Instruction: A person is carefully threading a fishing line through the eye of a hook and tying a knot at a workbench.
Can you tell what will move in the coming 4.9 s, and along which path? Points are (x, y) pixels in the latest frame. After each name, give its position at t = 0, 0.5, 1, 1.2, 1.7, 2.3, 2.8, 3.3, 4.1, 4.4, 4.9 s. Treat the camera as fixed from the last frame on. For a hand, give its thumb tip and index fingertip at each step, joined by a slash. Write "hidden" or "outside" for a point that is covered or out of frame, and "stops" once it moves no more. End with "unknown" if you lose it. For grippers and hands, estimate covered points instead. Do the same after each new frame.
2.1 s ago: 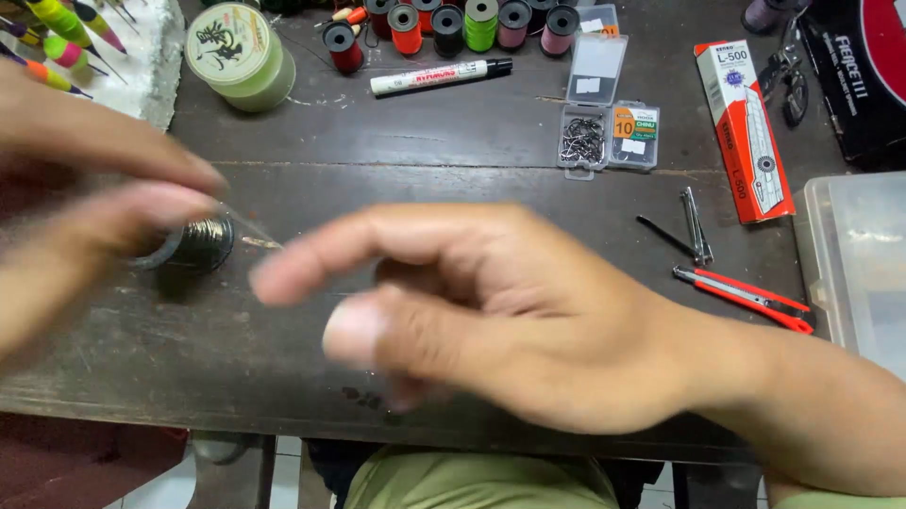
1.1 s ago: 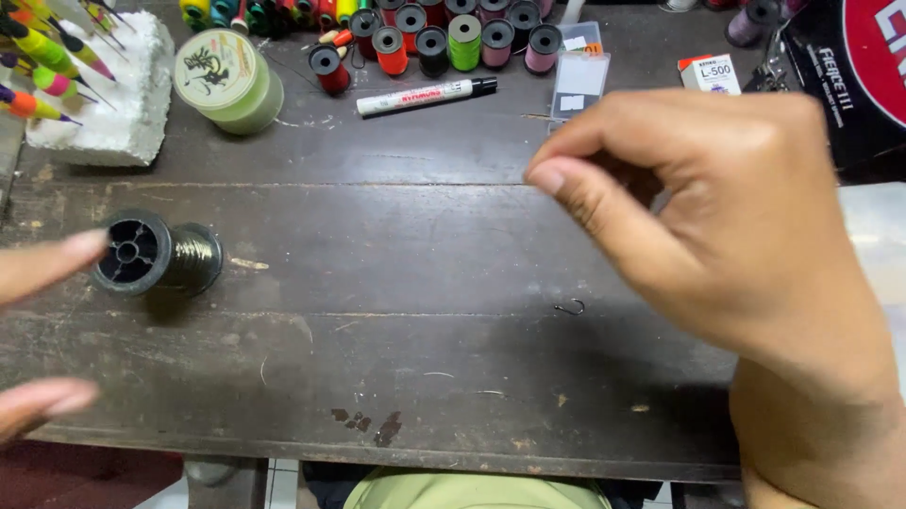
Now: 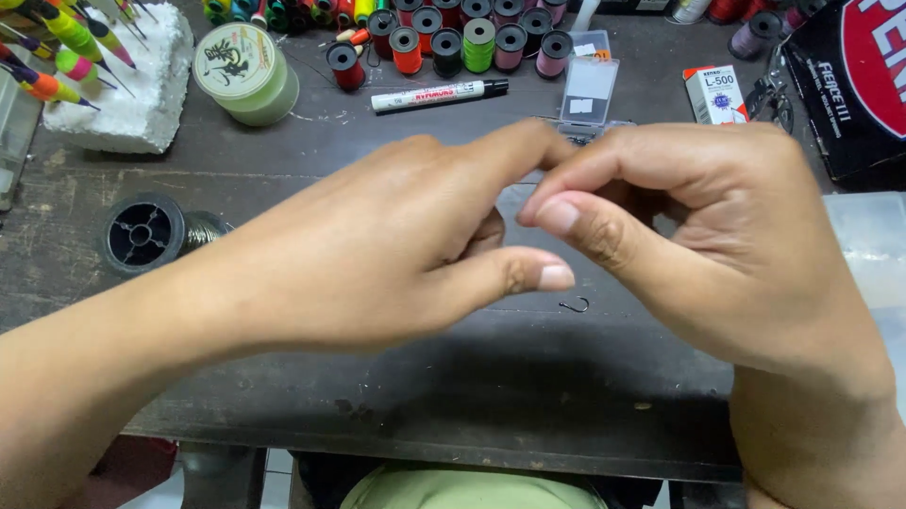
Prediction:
thin clear fishing line: hidden (244, 187) (330, 101) (412, 18) hidden hidden hidden hidden hidden (603, 129) hidden
left hand: (557, 275)/(539, 210) (113, 24)/(112, 21) (16, 218)/(22, 250) (170, 213)/(170, 264) (476, 169)/(450, 191) (486, 166)/(488, 209) (493, 206)/(487, 218) (495, 219)/(490, 228) (483, 220)/(468, 234) (473, 213)/(461, 227) (475, 219)/(462, 233)
right hand: (549, 197)/(538, 208) (828, 336)/(768, 321) (719, 323)/(673, 327) (506, 304)/(503, 321) (547, 163)/(536, 185) (578, 156)/(581, 158) (583, 172)/(591, 162) (600, 131)/(609, 136) (606, 119)/(617, 109) (643, 95)/(654, 97) (661, 92)/(655, 83)

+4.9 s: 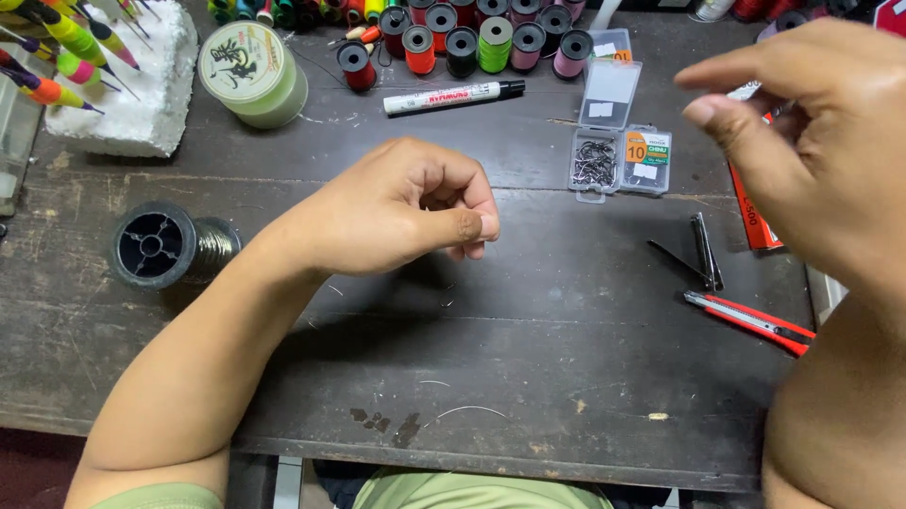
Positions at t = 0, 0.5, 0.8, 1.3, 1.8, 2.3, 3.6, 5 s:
small metal fishing hook: hidden hidden hidden hidden hidden hidden (506, 248) (518, 269)
left hand: (494, 227)/(481, 241) (498, 225)/(493, 237) (511, 220)/(508, 226) (504, 238)/(513, 246) (511, 269)/(506, 228) (514, 263)/(513, 263) (498, 246)/(489, 248) (503, 250)/(500, 268)
right hand: (692, 94)/(685, 84) (518, 221)/(514, 198) (530, 221)/(534, 217) (558, 238)/(556, 237) (535, 255)/(535, 257) (527, 267)/(524, 268) (537, 284)/(561, 254) (526, 281)/(553, 262)

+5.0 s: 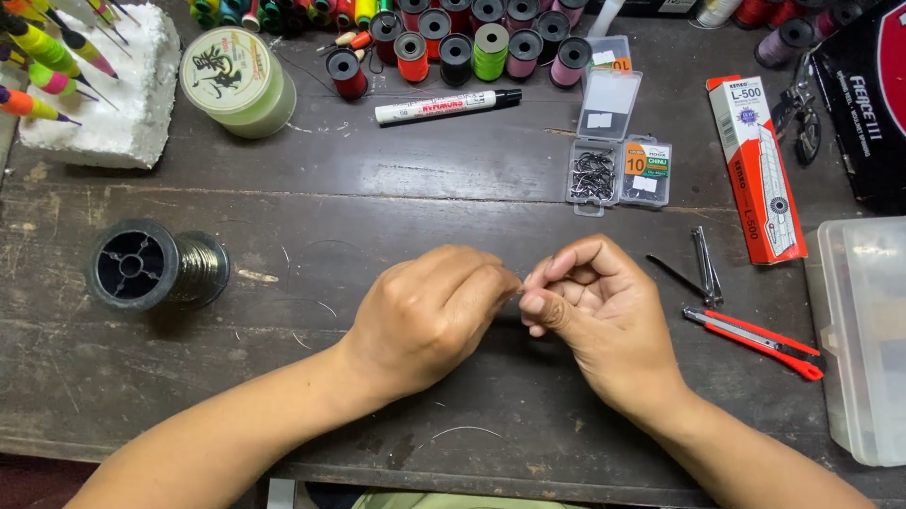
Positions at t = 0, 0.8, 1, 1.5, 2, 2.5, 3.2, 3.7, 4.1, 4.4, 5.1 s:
small metal fishing hook: (518, 288) (514, 277) (513, 274) (511, 267) (522, 288) (522, 287) (517, 280) (513, 276) (513, 274) (516, 278) (521, 285)
thin clear fishing line: (515, 283) (521, 239) hidden hidden hidden hidden hidden hidden hidden hidden hidden
left hand: (503, 271)/(500, 289) (480, 246)/(471, 256) (486, 253)/(474, 259) (500, 264)/(486, 269) (512, 283)/(504, 288) (510, 278)/(503, 289) (511, 282)/(502, 289) (502, 271)/(490, 276) (502, 272)/(491, 274) (501, 273)/(488, 279) (508, 282)/(497, 284)
right hand: (526, 300)/(554, 279) (557, 249)/(559, 246) (618, 228)/(622, 227) (531, 301)/(552, 263) (527, 297)/(545, 264) (527, 293)/(532, 284) (525, 297)/(532, 288) (643, 216)/(646, 220) (536, 286)/(533, 267) (628, 224)/(632, 224) (530, 305)/(543, 268)

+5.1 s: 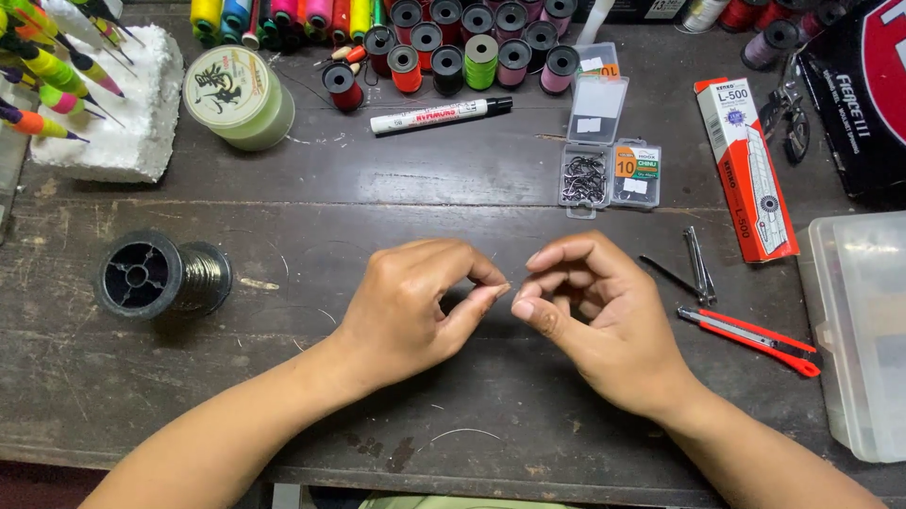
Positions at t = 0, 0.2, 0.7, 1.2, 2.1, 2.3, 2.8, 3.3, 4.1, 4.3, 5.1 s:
right hand: (522, 307)/(535, 270) (517, 310)/(536, 277) (520, 309)/(535, 276) (525, 304)/(528, 290) (520, 299)/(521, 296) (569, 268)/(574, 266) (588, 258)/(597, 252) (593, 233)/(593, 232) (530, 308)/(525, 274) (524, 307)/(527, 281) (521, 300)/(514, 266)

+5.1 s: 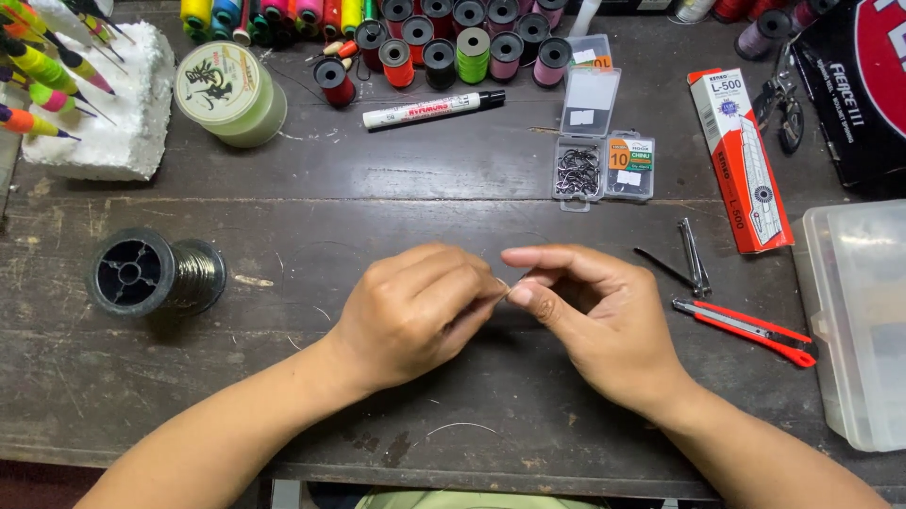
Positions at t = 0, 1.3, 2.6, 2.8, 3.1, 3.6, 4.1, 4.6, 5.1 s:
small metal fishing hook: (505, 287) (505, 281) hidden hidden hidden hidden hidden hidden (547, 261)
thin clear fishing line: (503, 283) (525, 277) hidden hidden (553, 244) (572, 211) (552, 209) (531, 206) (509, 203)
left hand: (496, 287)/(488, 294) (492, 277)/(485, 283) (476, 279)/(498, 283) (473, 282)/(500, 290) (474, 281)/(496, 287) (463, 239)/(470, 248) (455, 248)/(469, 255) (452, 238)/(466, 244) (402, 202)/(415, 209)
right hand: (515, 293)/(507, 259) (602, 237)/(609, 237) (572, 242)/(566, 242) (591, 220)/(582, 232) (605, 203)/(599, 212) (688, 159)/(682, 171) (626, 182)/(614, 180) (534, 264)/(525, 267) (604, 197)/(607, 198)

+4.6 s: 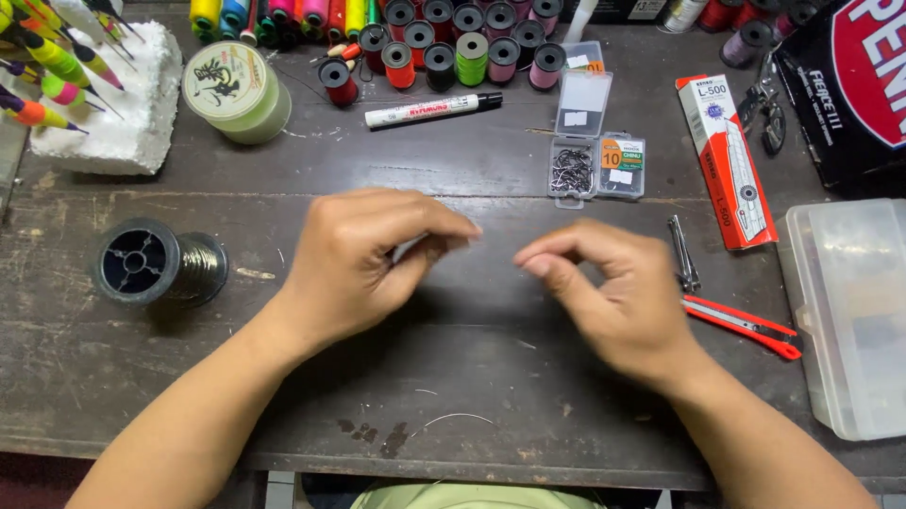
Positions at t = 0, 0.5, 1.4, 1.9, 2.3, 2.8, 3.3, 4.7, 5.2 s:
small metal fishing hook: hidden (544, 253) hidden hidden hidden (503, 280) (507, 277) (511, 279) hidden
thin clear fishing line: (529, 201) (509, 198) hidden hidden hidden hidden (507, 272) hidden hidden
left hand: (454, 230)/(467, 237) (405, 196)/(418, 203) (485, 269)/(488, 269) (478, 257)/(479, 266) (484, 263)/(483, 265) (490, 269)/(498, 258) (501, 275)/(498, 275) (500, 280)/(498, 281) (492, 280)/(492, 281)
right hand: (532, 258)/(523, 261) (598, 193)/(602, 195) (514, 272)/(510, 268) (504, 279)/(504, 279) (511, 278)/(508, 279) (511, 283)/(513, 287) (518, 278)/(515, 287) (520, 281)/(518, 281) (515, 278)/(516, 271)

